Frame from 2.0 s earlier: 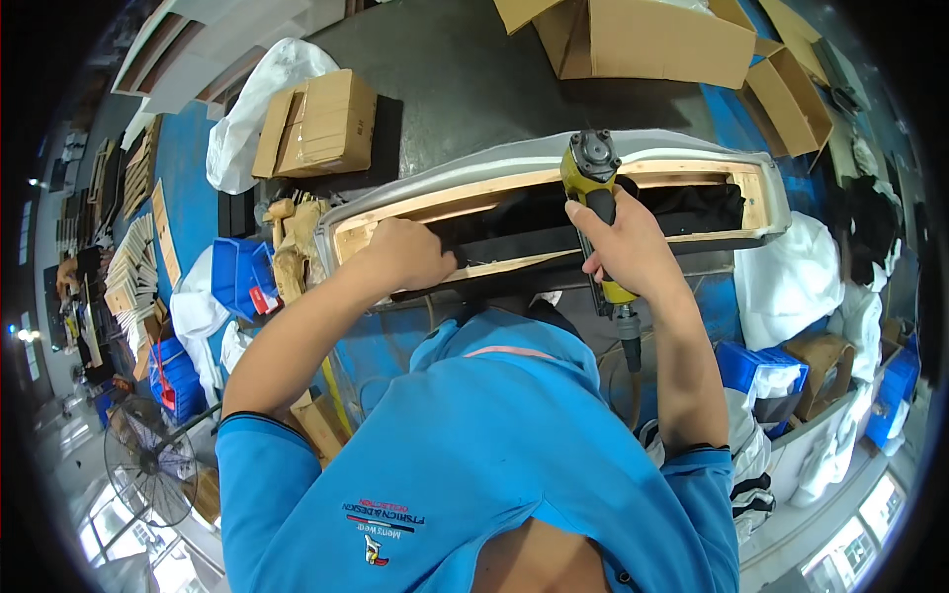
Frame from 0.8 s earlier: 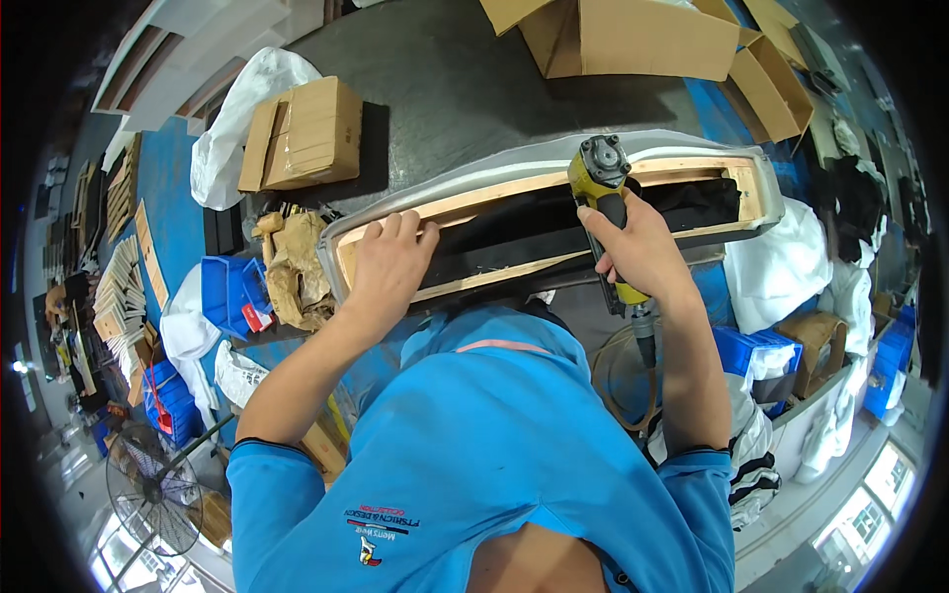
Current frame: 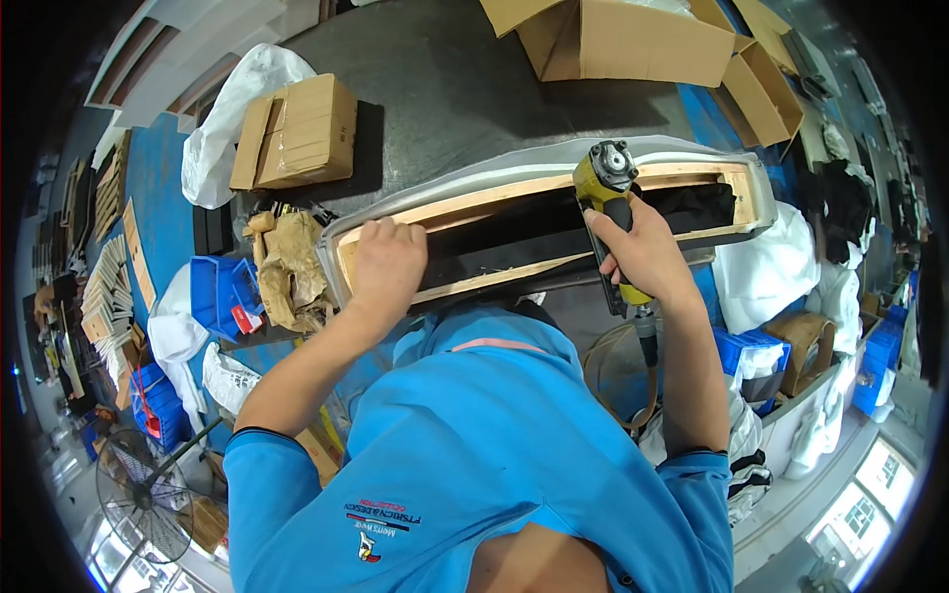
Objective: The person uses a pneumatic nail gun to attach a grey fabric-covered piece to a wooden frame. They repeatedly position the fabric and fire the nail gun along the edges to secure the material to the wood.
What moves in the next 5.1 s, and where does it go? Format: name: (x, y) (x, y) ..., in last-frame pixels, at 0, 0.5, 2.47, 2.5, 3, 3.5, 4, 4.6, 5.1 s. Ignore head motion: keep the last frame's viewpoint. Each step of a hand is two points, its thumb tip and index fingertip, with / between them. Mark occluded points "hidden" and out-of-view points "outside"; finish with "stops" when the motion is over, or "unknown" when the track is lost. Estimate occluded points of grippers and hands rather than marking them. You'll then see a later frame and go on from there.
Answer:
yellow pneumatic nail gun: (611, 208) (613, 208) (443, 249) (466, 252) (606, 232) (552, 217) (538, 236) (728, 299) (664, 206)
wooden frame covered in grey fabric: (541, 225) (536, 229) (546, 226) (553, 223) (541, 232) (528, 229) (521, 236) (608, 212) (645, 209)
left hand: (418, 248)/(410, 246) (403, 248)/(395, 237) (379, 226)/(381, 213) (382, 224)/(383, 211) (504, 207)/(491, 186) (498, 209)/(495, 175) (427, 226)/(439, 179) (689, 260)/(709, 211) (704, 233)/(685, 212)
right hand: (589, 215)/(602, 214) (591, 214)/(603, 220) (432, 279)/(452, 253) (451, 285)/(470, 259) (587, 239)/(593, 237) (535, 235)/(544, 230) (514, 260)/(528, 251) (715, 301)/(716, 305) (657, 219)/(664, 208)

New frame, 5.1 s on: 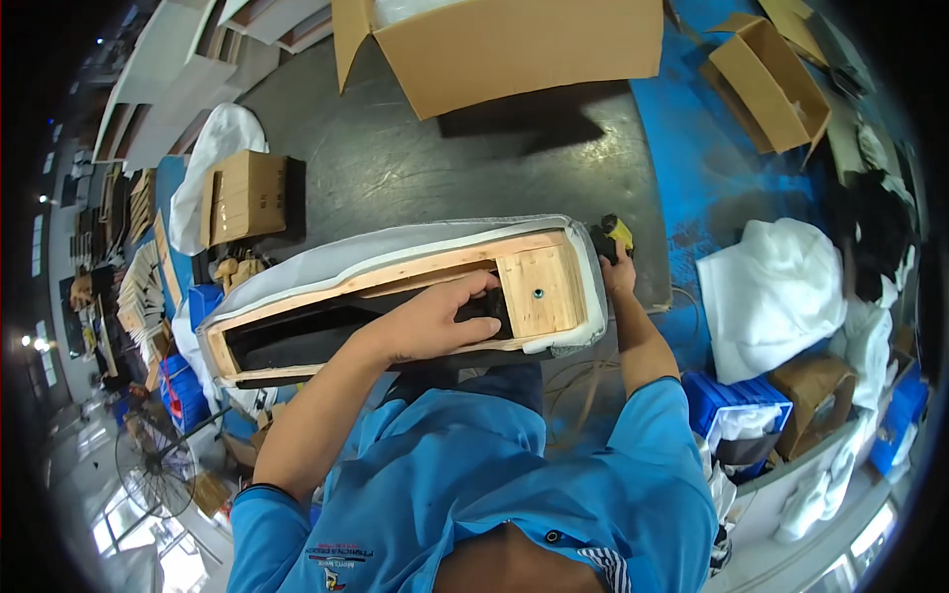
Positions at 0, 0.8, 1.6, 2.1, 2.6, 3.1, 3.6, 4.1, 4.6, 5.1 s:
wooden frame covered in grey fabric: (393, 304) (379, 303) (376, 305) (369, 305) (367, 304) (371, 303) (384, 299) (381, 303) stops
left hand: (497, 330)/(506, 289) (468, 292)/(456, 289) (510, 325)/(528, 300) (449, 283)/(451, 266) (444, 283)/(446, 267) (462, 344)/(450, 314) (555, 346)/(561, 289) (527, 354)/(534, 313) (473, 276)/(473, 261) (491, 266)/(494, 237)
right hand: (600, 258)/(616, 243) (488, 348)/(532, 298) (509, 318)/(528, 275) (506, 306)/(527, 276) (486, 307)/(526, 300) (507, 279)/(532, 275) (523, 262)/(539, 258) (524, 267)/(536, 264) (518, 291)/(513, 271) (525, 267)/(524, 249)

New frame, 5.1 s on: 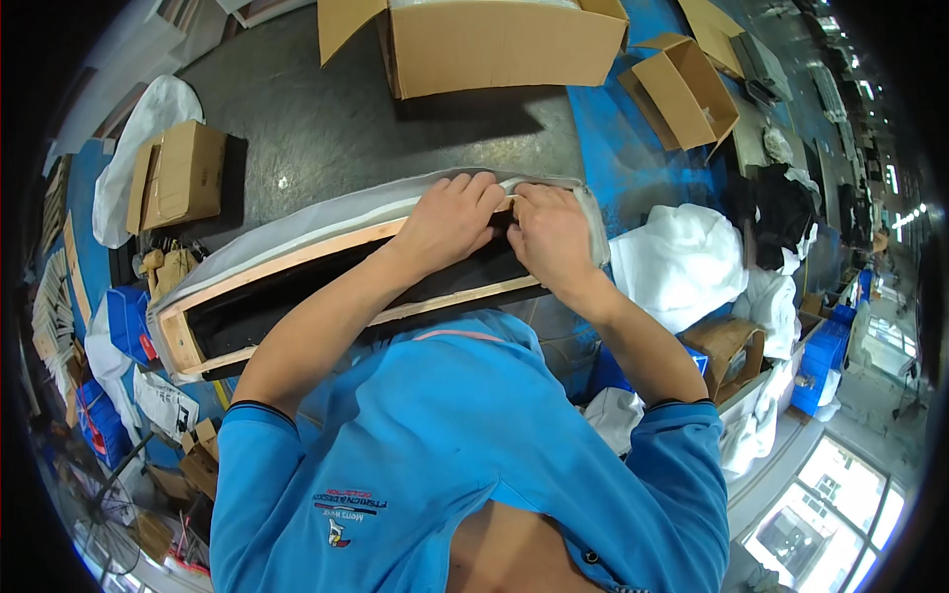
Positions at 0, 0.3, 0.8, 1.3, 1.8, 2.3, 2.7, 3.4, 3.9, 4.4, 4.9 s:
yellow pneumatic nail gun: hidden hidden hidden (526, 231) (628, 343) (547, 250) (550, 239) (527, 232) (479, 239) (409, 249) (624, 299)
wooden frame covered in grey fabric: (371, 267) (373, 265) (404, 261) (437, 260) (401, 260) (380, 263) (372, 266) (367, 274) (356, 275) (341, 279) (364, 271)
left hand: (484, 228)/(494, 201) (493, 217)/(500, 192) (483, 222)/(490, 194) (451, 234)/(466, 201) (503, 214)/(501, 188) (515, 211)/(514, 184) (478, 226)/(506, 190) (415, 232)/(409, 203) (370, 235)/(361, 210) (336, 248)/(333, 215) (500, 298)/(497, 224)
right hand: (516, 227)/(518, 211) (516, 220)/(518, 204) (625, 209)/(626, 206) (506, 240)/(530, 242) (607, 341)/(599, 344) (519, 261)/(533, 251) (524, 252)/(538, 245) (499, 248)/(514, 241) (445, 262)/(461, 252) (385, 279)/(411, 257) (600, 294)/(606, 291)

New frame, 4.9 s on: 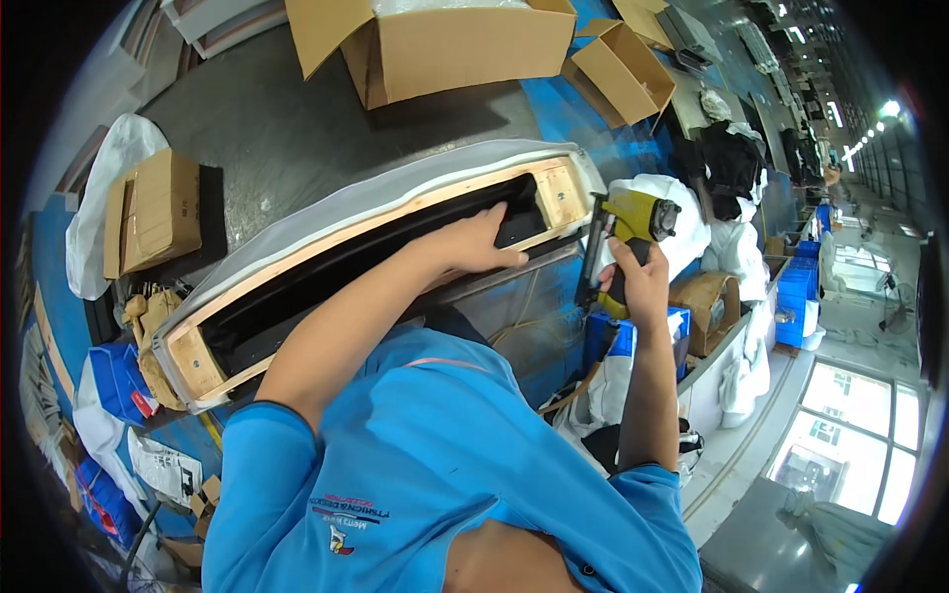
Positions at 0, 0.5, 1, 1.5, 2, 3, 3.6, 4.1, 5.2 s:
yellow pneumatic nail gun: (630, 240) (605, 227) (600, 216) (616, 215) (613, 214) (638, 239) (604, 214) (580, 190) (583, 171)
wooden frame covered in grey fabric: (383, 264) (393, 262) (379, 261) (366, 267) (356, 268) (408, 243) (449, 241) (459, 240) (451, 240)
left hand: (520, 264)/(502, 202) (553, 251)/(516, 249) (550, 243)/(541, 230) (322, 288)/(306, 301) (279, 318)/(269, 314) (405, 185)/(396, 153) (555, 170)/(549, 168) (543, 159)/(538, 181) (565, 187)/(556, 186)
right hand: (611, 238)/(612, 238) (591, 235)/(583, 236) (592, 229)/(582, 224) (603, 218)/(602, 217) (600, 217)/(602, 218) (626, 245)/(622, 253) (588, 216)/(592, 202) (579, 209)/(576, 179) (574, 179)/(580, 172)

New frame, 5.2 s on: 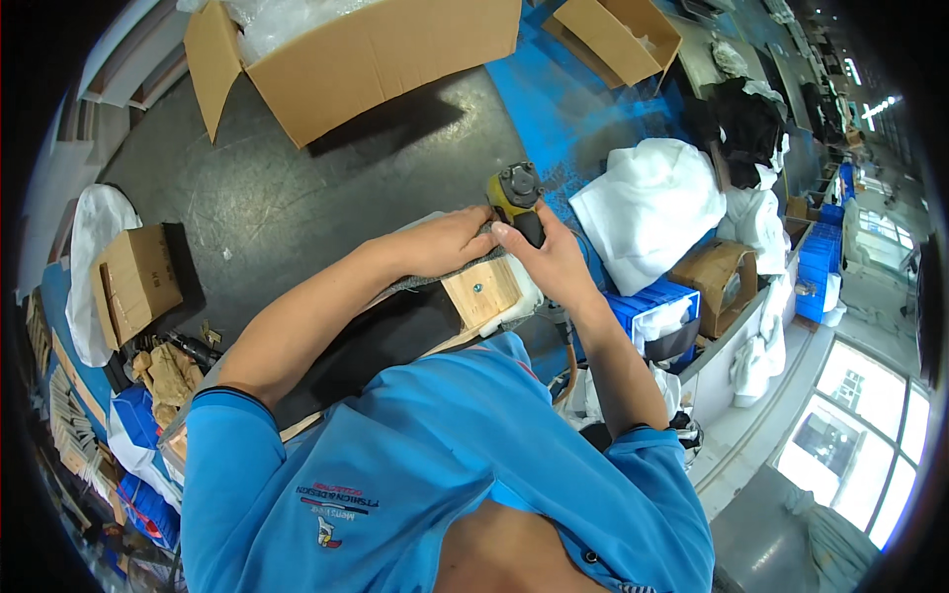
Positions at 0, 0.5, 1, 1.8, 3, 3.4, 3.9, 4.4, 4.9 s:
yellow pneumatic nail gun: (520, 211) (546, 270) (549, 286) (528, 297) (528, 293) (522, 299) (564, 275) (553, 251) (552, 258)
wooden frame covered in grey fabric: (363, 329) (358, 341) (346, 349) (347, 342) (342, 346) (339, 354) (351, 333) (348, 333) (353, 326)
left hand: (496, 237)/(494, 224) (500, 261)/(496, 221) (469, 221)/(485, 218) (470, 281)/(483, 213) (473, 261)/(480, 217) (456, 300)/(479, 212) (490, 338)/(508, 313) (507, 316)/(506, 309) (514, 303)/(511, 281)
right hand: (501, 233)/(522, 205) (527, 287)/(529, 291) (529, 309)/(538, 304) (501, 318)/(506, 322) (505, 311)/(507, 303) (503, 319)/(508, 319) (532, 286)/(555, 260) (537, 281)/(543, 237) (540, 284)/(539, 245)

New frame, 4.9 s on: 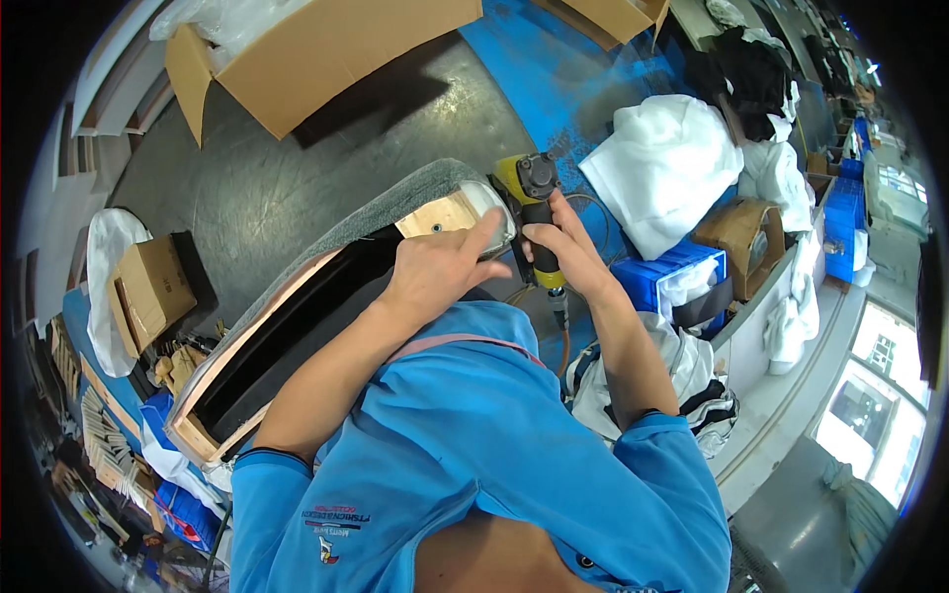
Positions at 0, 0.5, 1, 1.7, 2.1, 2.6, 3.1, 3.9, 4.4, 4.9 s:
yellow pneumatic nail gun: (534, 205) (521, 214) (508, 219) (539, 271) (542, 257) (544, 260) (514, 290) (535, 233) (517, 224) (510, 216)
wooden frame covered in grey fabric: (329, 296) (328, 287) (329, 286) (324, 310) (323, 313) (316, 313) (319, 317) (343, 297) (345, 282) (342, 289)
left hand: (495, 256)/(488, 232) (492, 256)/(482, 247) (474, 227)/(460, 220) (481, 223)/(471, 209) (468, 272)/(450, 253) (458, 250)/(448, 246) (444, 240)/(431, 240) (480, 233)/(489, 226) (461, 248)/(493, 233) (446, 274)/(480, 239)
right hand: (522, 233)/(519, 193) (501, 249)/(507, 205) (487, 238)/(500, 198) (525, 303)/(530, 270) (525, 288)/(533, 285) (524, 297)/(531, 284) (499, 321)/(507, 294) (499, 252)/(522, 218) (499, 229)/(496, 208) (490, 238)/(496, 202)

